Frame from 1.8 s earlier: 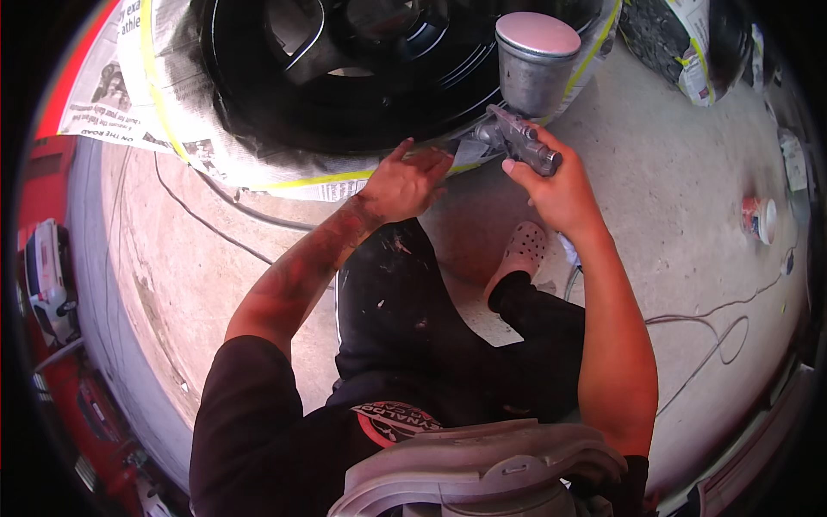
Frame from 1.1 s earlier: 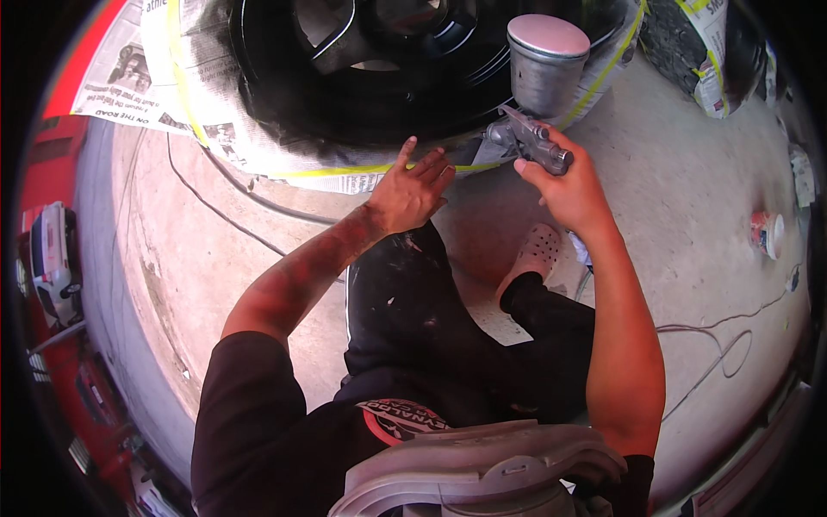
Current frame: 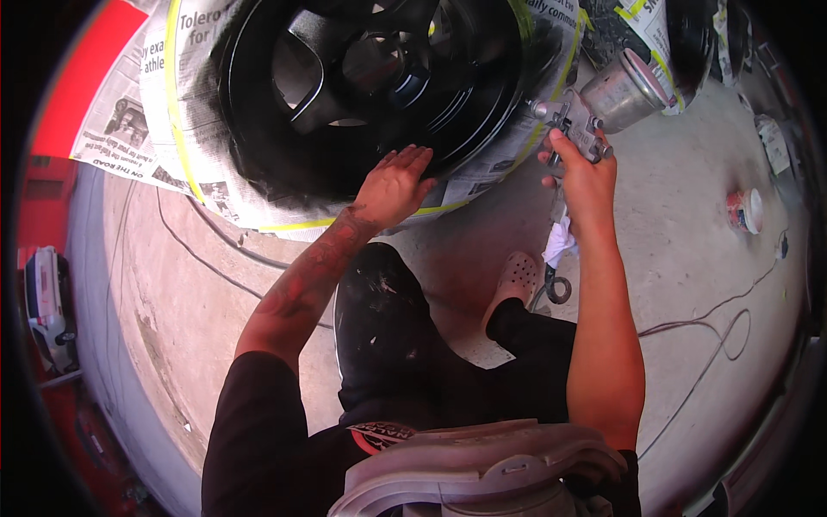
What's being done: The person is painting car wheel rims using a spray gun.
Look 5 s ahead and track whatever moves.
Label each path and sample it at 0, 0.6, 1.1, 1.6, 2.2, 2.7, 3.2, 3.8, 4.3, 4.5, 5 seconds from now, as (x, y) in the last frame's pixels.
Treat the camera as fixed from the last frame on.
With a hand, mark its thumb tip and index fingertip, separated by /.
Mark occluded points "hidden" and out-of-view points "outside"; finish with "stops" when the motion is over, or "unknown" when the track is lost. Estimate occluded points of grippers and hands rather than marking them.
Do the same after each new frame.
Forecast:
metal spray gun with paint cup: (579, 116) (602, 113) (605, 109) (605, 106) (599, 93) (528, 93) (600, 71) (687, 99) (709, 128) (718, 153) (737, 185)
dark air hose: (558, 290) (566, 287) (573, 285) (575, 282) (568, 282) (549, 297) (550, 290) (608, 288) (615, 292) (617, 302) (629, 308)
left hand: (431, 185)/(427, 152) (492, 118)/(458, 93) (508, 97)/(476, 64) (506, 98)/(476, 67) (426, 285)/(416, 251) (418, 374)/(435, 338) (314, 58)/(310, 18) unknown
right hand: (554, 128)/(558, 125) (576, 120)/(579, 117) (578, 118)/(585, 106) (578, 112)/(584, 101) (577, 106)/(576, 100) (502, 124)/(499, 114) (575, 81)/(567, 70) (669, 98)/(658, 89) (689, 122)/(686, 116) (700, 146)/(699, 143) (723, 171)/(721, 170)

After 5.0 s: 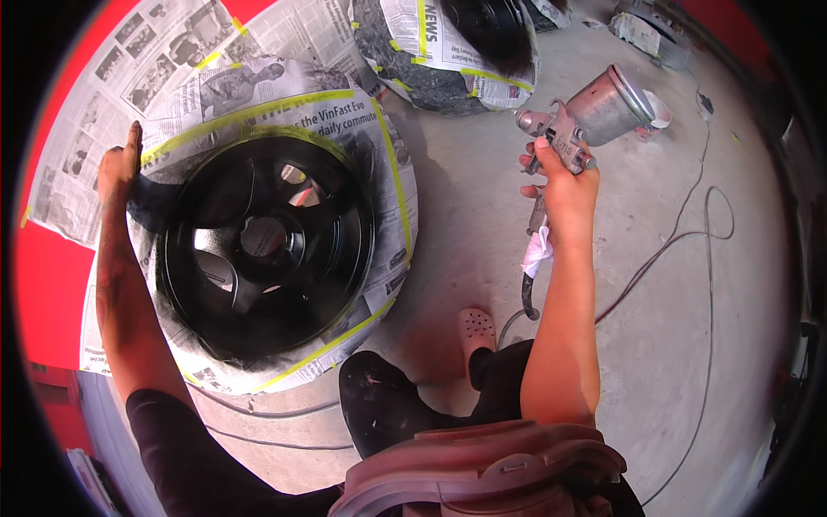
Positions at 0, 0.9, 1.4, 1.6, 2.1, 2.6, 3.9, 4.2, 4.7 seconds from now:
metal spray gun with paint cup: (565, 132) (458, 128) (369, 204) (353, 232) (360, 243) (327, 272) (377, 216) (383, 208) (380, 209)
dark air hose: (531, 311) (471, 305) (421, 354) (416, 372) (426, 383) (415, 381) (400, 378) (402, 373) (403, 370)
left hand: (134, 128)/(122, 152) (138, 131)/(111, 137) (402, 317)/(413, 300) (391, 327)/(401, 310) (401, 336)/(414, 328) (395, 346)/(405, 333) (255, 182)/(240, 143) (265, 178)/(262, 139) (256, 180)/(244, 139)
right hand: (538, 136)/(545, 133) (429, 157)/(447, 122) (351, 242)/(362, 196) (341, 265)/(342, 238) (349, 276)/(356, 254) (323, 308)/(324, 282) (354, 250)/(362, 227) (355, 249)/(365, 219) (353, 250)/(366, 202)

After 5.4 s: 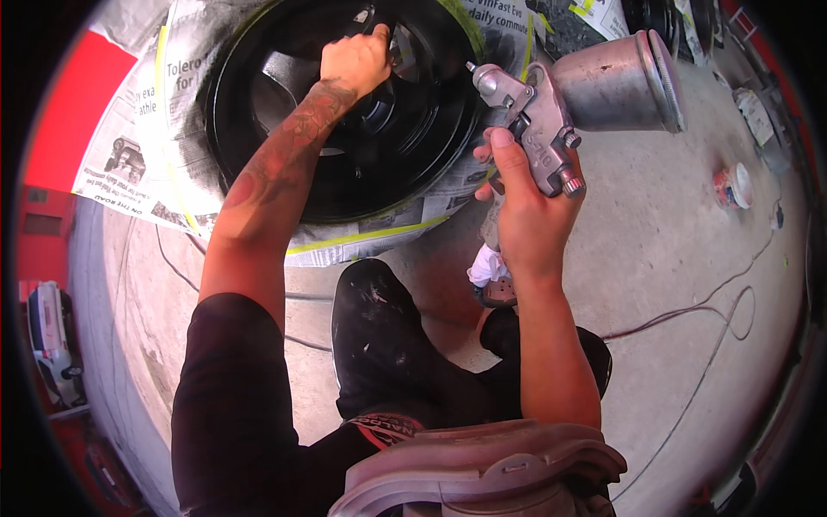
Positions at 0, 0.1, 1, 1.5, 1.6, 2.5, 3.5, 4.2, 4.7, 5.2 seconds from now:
metal spray gun with paint cup: (545, 111) (549, 108) (545, 107) (543, 114) (538, 111) (432, 145) (533, 170) (567, 202) (457, 154) (411, 165)
dark air hose: (483, 300) (485, 296) (487, 294) (477, 303) (476, 303) (445, 329) (449, 320) (456, 329) (444, 339) (443, 399)
left hand: (386, 53)/(379, 33) (401, 60)/(386, 50) outside/(392, 30) (408, 105)/(405, 91) (409, 150)/(413, 130) (299, 249)/(272, 207) (385, 312)/(369, 280) (457, 293)/(475, 275) (446, 282)/(463, 269) (436, 288)/(431, 240)
right hand: (496, 132)/(513, 107) (500, 129)/(514, 107) (494, 127)/(522, 91) (500, 133)/(504, 121) (496, 132)/(499, 123) (412, 188)/(411, 174) (484, 191)/(507, 173) (512, 204)/(523, 191) (410, 214)/(439, 163) (391, 234)/(397, 166)

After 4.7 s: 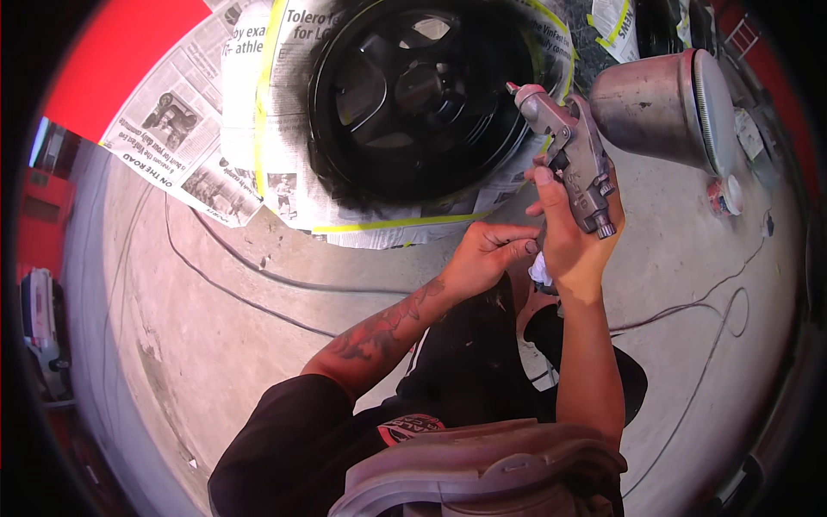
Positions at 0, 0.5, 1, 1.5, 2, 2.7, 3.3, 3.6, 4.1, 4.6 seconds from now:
metal spray gun with paint cup: (581, 140) (547, 143) (567, 107) (494, 145) (602, 206) (604, 211) (592, 219) (607, 131) (569, 171) (547, 185)
dark air hose: (543, 290) (561, 329) (577, 295) (549, 310) (572, 300) (636, 293) (596, 288) (556, 259) (567, 313) (502, 301)
left hand: (532, 249)/(541, 241) (511, 261)/(503, 221) (490, 297)/(486, 271) (474, 279)/(480, 263) (490, 283)/(500, 269) (479, 281)/(491, 272) (465, 283)/(477, 271) (458, 284)/(470, 272) (480, 280)/(485, 267) (494, 263)/(504, 255)
right hand: (546, 176)/(563, 145) (522, 193)/(534, 142) (543, 146)/(545, 109) (473, 191)/(471, 178) (584, 238)/(590, 207) (587, 240)/(596, 211) (567, 226)/(572, 225) (573, 146)/(580, 143) (544, 201)/(554, 165) (514, 203)/(538, 178)

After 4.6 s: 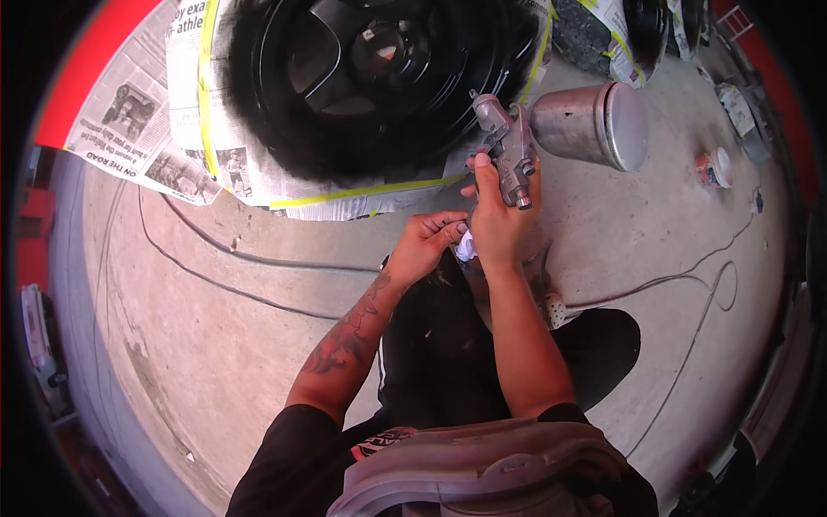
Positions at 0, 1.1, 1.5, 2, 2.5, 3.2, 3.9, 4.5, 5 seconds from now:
metal spray gun with paint cup: (517, 140) (481, 117) (459, 102) (461, 98) (437, 97) (424, 77) (494, 54) (484, 65) (449, 95)
dark air hose: (473, 269) (474, 240) (464, 228) (465, 229) (451, 228) (415, 225) (530, 211) (541, 202) (524, 233)
left hand: (463, 228)/(474, 219) (375, 192)/(387, 169) (349, 195)/(365, 173) (334, 190)/(353, 174) (339, 187)/(358, 177) (340, 179)/(357, 168) (502, 263)/(503, 247) (483, 267)/(476, 249) (448, 314)/(443, 292)
right hand: (480, 159)/(507, 132) (447, 122)/(464, 119) (426, 111)/(446, 99) (425, 110)/(456, 96) (402, 115)/(431, 93) (394, 100)/(419, 72) (473, 72)/(468, 42) (469, 70)/(470, 50) (438, 122)/(434, 110)

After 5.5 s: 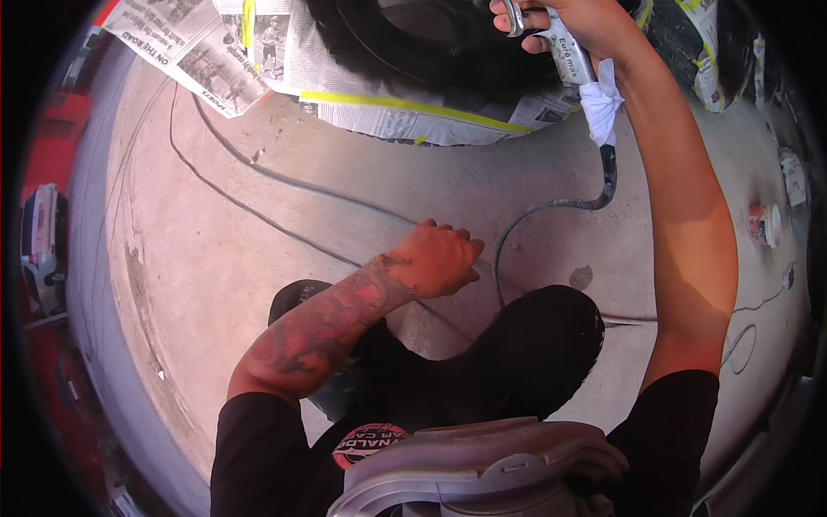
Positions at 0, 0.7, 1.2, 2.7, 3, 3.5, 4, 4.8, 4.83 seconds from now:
metal spray gun with paint cup: (549, 19) (579, 16) (615, 23) (647, 84) (626, 85) (639, 64) (657, 16) outside (605, 7)
dark air hose: (581, 204) (618, 217) (637, 231) (574, 235) (578, 242) (600, 211) (637, 204) (539, 195) (542, 200)
left hand: (468, 280)/(466, 256) (450, 285)/(448, 260) (445, 285)/(445, 256) (560, 249)/(570, 243) (564, 249)/(572, 246) (517, 250)/(520, 230) (507, 250)/(511, 227) (461, 239)/(457, 218) (459, 239)/(454, 218)
right hand: outside (559, 36)/(567, 39) (607, 58)/(620, 39) (615, 86)/(622, 82) (600, 98)/(604, 89) (618, 79)/(618, 59) (638, 33)/(650, 10) (554, 5)/outside (560, 17)/outside

